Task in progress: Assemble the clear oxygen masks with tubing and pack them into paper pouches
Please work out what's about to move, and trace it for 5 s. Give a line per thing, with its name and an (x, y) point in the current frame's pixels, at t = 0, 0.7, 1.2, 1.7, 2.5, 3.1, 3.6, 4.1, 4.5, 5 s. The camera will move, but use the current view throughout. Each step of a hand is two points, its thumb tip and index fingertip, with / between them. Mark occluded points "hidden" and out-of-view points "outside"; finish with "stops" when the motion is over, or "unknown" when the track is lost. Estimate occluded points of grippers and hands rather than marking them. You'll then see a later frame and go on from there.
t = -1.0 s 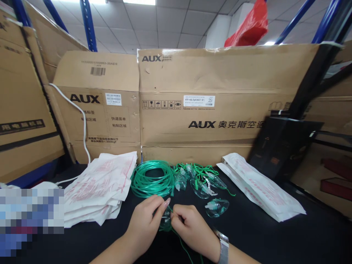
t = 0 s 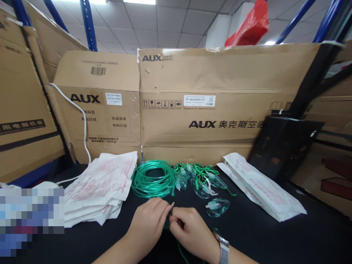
clear oxygen mask with green strap: (167, 222) (167, 218) (167, 217) (166, 215) (166, 219) (167, 221) (167, 223) (165, 220) (165, 221) (165, 223)
left hand: (168, 207)/(171, 213) (168, 203)/(171, 206) (167, 204)/(171, 208) (166, 199)/(165, 213) (168, 202)/(169, 211) (169, 206)/(170, 216) (169, 207)/(170, 218) (166, 205)/(171, 210) (166, 207)/(171, 211) (166, 208)/(169, 216)
right hand: (174, 218)/(180, 227) (174, 210)/(178, 221) (172, 209)/(177, 219) (171, 207)/(181, 221) (174, 214)/(180, 225) (175, 214)/(180, 224) (172, 214)/(177, 226) (173, 215)/(174, 224) (173, 218)/(174, 226) (172, 219)/(172, 226)

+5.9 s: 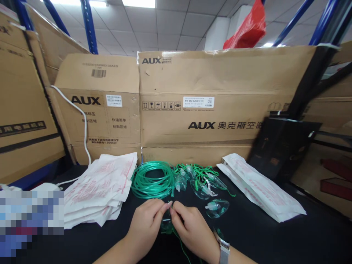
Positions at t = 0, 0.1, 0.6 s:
right hand: (173, 209)/(174, 220) (173, 213)/(175, 224) (173, 219)/(175, 230)

